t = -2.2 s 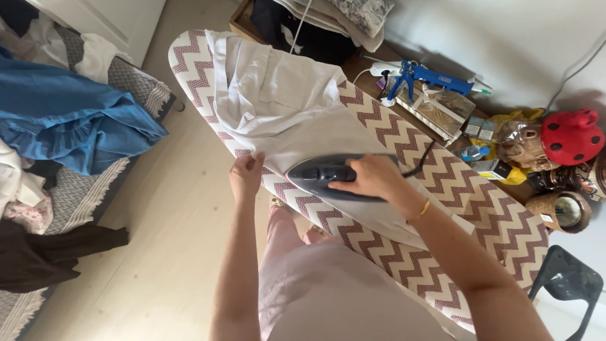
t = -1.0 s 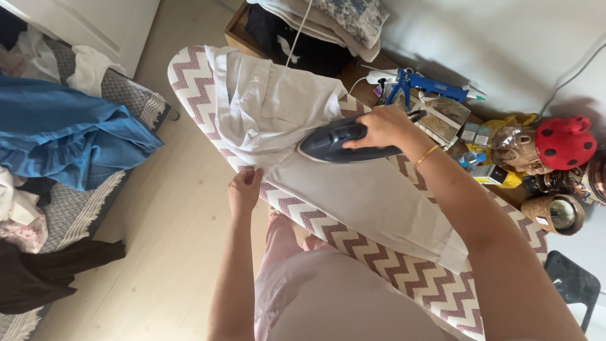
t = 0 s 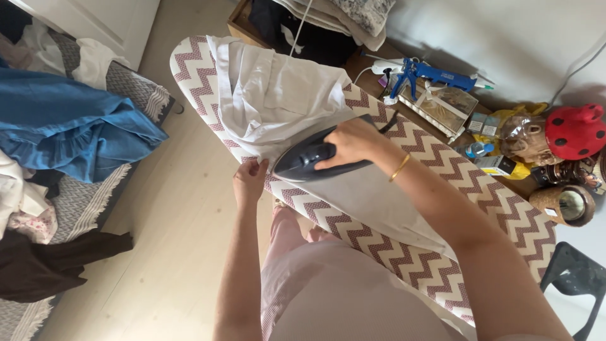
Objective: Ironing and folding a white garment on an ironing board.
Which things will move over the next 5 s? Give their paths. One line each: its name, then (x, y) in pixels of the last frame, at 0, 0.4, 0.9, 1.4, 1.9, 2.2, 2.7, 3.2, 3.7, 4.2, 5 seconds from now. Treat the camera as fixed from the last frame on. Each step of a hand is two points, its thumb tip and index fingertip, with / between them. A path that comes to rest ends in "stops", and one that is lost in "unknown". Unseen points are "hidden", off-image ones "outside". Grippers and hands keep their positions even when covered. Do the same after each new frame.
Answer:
dark blue steam iron: (322, 153) (344, 182) (402, 213) (492, 260) (465, 296) (429, 273) (416, 263) (511, 331) (590, 327) (536, 302) (512, 277)
left hand: (266, 160)/(260, 165) (266, 159)/(258, 162) (272, 161)/(261, 168) (280, 159)/(281, 159) (271, 159)/(278, 153) (272, 158)/(281, 152) (276, 155)/(284, 149) (305, 179)/(296, 173) (323, 212)/(299, 204) (328, 200)/(319, 203) (329, 204)/(325, 200)
right hand: (320, 170)/(338, 149) (336, 203)/(352, 185) (383, 235)/(397, 213) (466, 263)/(489, 265) (443, 294)/(461, 312) (404, 266)/(425, 279) (391, 255)/(412, 271) (484, 316)/(495, 326) (550, 309)/(565, 314) (501, 288)/(524, 294) (475, 253)/(483, 252)

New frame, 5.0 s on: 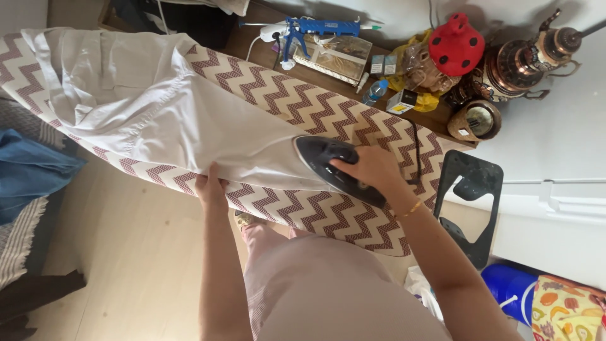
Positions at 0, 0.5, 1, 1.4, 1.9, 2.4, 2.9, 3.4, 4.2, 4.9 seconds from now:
dark blue steam iron: (341, 169) (411, 173) (414, 166) (414, 166) (414, 166) (425, 166) (395, 154) (340, 179) (243, 127) (323, 182)
white long-sleeved shirt: (175, 112) (175, 112) (178, 105) (95, 110) (189, 99) (204, 97) stops
left hand: (213, 163)/(213, 161) (202, 156)/(201, 152) (159, 140)/(158, 141) (26, 138)/(47, 122) (224, 61)/(220, 72) (321, 167)/(324, 151) (245, 161)/(239, 152) (198, 142)/(204, 137) (191, 143)/(193, 140) (262, 136)/(262, 129)
right hand: (333, 164)/(352, 165) (415, 160)/(439, 161) (340, 180)/(340, 170) (330, 208)/(326, 201) (370, 169)/(377, 161) (433, 164)/(455, 172) (397, 161)/(420, 158) (343, 182)/(365, 183) (244, 130)/(268, 118) (322, 192)/(343, 186)

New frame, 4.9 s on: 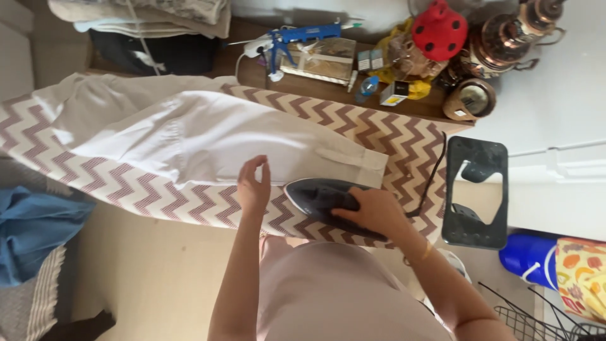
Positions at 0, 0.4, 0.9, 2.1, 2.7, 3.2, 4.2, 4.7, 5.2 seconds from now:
dark blue steam iron: (336, 204) (393, 152) (334, 120) (347, 119) (423, 164) (428, 161) stops
white long-sleeved shirt: (199, 131) (199, 131) (199, 131) (199, 131) (201, 136) (199, 138) (324, 156) (322, 149) (319, 147)
left hand: (264, 164)/(262, 158) (310, 158)/(306, 143) (275, 163)/(261, 149) (247, 129)/(247, 126) (224, 111)/(226, 104) (169, 110)/(167, 106) (384, 126)/(382, 121) (337, 101)/(339, 80) (280, 151)/(282, 150)
right hand: (336, 211)/(354, 200) (394, 161)/(414, 147) (334, 126)/(351, 109) (346, 119)/(376, 120) (390, 143)/(403, 135) (309, 134)/(319, 133) (370, 249)/(372, 249) (385, 238)/(394, 240) (375, 144)/(384, 136)

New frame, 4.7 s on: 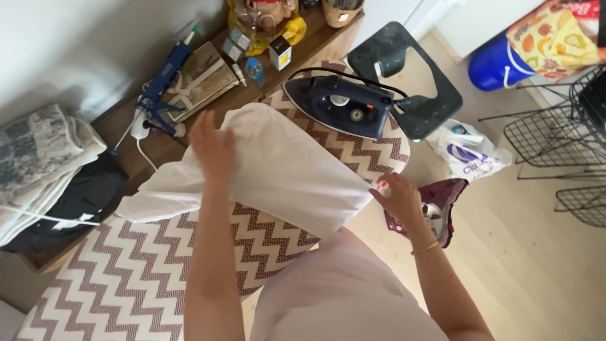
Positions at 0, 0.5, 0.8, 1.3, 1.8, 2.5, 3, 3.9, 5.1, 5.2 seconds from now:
dark blue steam iron: (339, 105) (339, 105) (339, 105) (339, 105) (339, 105) (339, 105) (337, 100) (312, 139) (312, 154) (312, 149)
white long-sleeved shirt: (260, 170) (257, 168) (256, 169) (257, 168) (258, 166) (248, 155) stops
left hand: (231, 128)/(214, 111) (231, 203)/(233, 198) (223, 191)/(226, 190) (236, 196)/(235, 205) (236, 197)/(239, 203) (306, 145)/(294, 124) (306, 143)/(286, 122) (288, 167)/(261, 154) (279, 172)/(264, 154) (279, 172)/(264, 155)
right hand: (369, 190)/(378, 183) (294, 127)/(295, 114) (267, 101)/(272, 97) (275, 99)/(278, 95) (266, 188)/(260, 161) (331, 171)/(343, 144) (334, 90)/(352, 75) (310, 136)/(330, 127) (308, 142)/(332, 142) (308, 138)/(331, 138)

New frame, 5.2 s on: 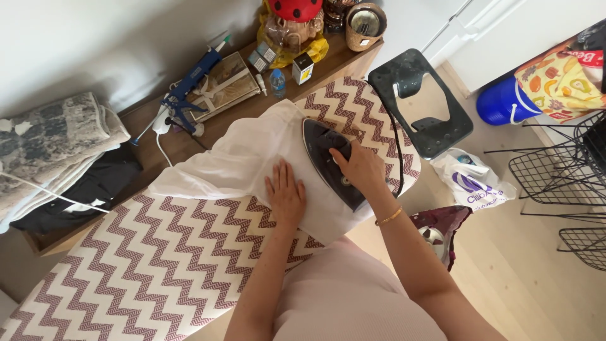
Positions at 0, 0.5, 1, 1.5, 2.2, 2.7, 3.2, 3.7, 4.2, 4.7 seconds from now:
dark blue steam iron: (334, 162) (340, 157) (364, 178) (365, 131) (375, 113) stops
white long-sleeved shirt: (265, 163) (265, 163) (265, 163) (265, 163) (279, 163) (204, 229) outside outside outside outside
left hand: (299, 181)/(286, 164) (301, 181)/(289, 163) (304, 180)/(291, 163) (303, 182)/(291, 165) (279, 177)/(268, 166) (193, 263)/(197, 249) outside outside outside outside
right hand: (332, 151)/(352, 153) (336, 147)/(353, 139) (357, 178)/(377, 171) (358, 124)/(379, 117) (287, 123)/(292, 117) (240, 244)/(228, 238) (197, 227)/(179, 225) outside outside outside

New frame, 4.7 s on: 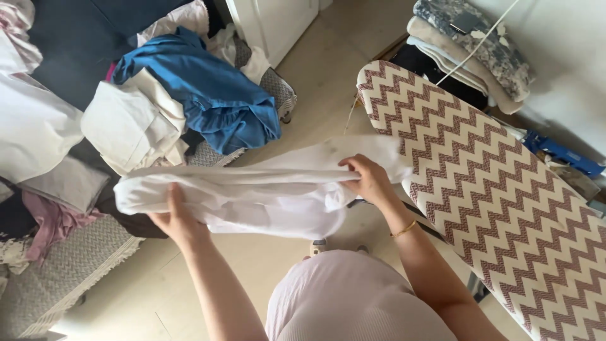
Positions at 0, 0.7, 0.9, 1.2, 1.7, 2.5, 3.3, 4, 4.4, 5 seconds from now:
white long-sleeved shirt: (260, 194) (402, 128) (482, 140) (472, 159) (479, 167) (480, 171) (477, 166) (475, 173) (471, 174) (480, 169)
left hand: (180, 183)/(159, 177) (379, 93)/(373, 69) (480, 94)/(480, 67) (457, 118)/(445, 101) (442, 184)/(440, 182) (447, 183)/(436, 195) (475, 139)/(461, 140) (440, 153)/(433, 142) (439, 160)/(428, 153) (481, 132)/(466, 136)
right hand: (343, 178)/(344, 168) (525, 279)/(534, 262) (549, 301)/(551, 297) (562, 291)/(566, 292) (570, 286)/(577, 287) (571, 280)/(573, 281) (527, 221)/(529, 221) (552, 219)/(549, 222) (540, 216)/(540, 219) (541, 216)/(540, 217)

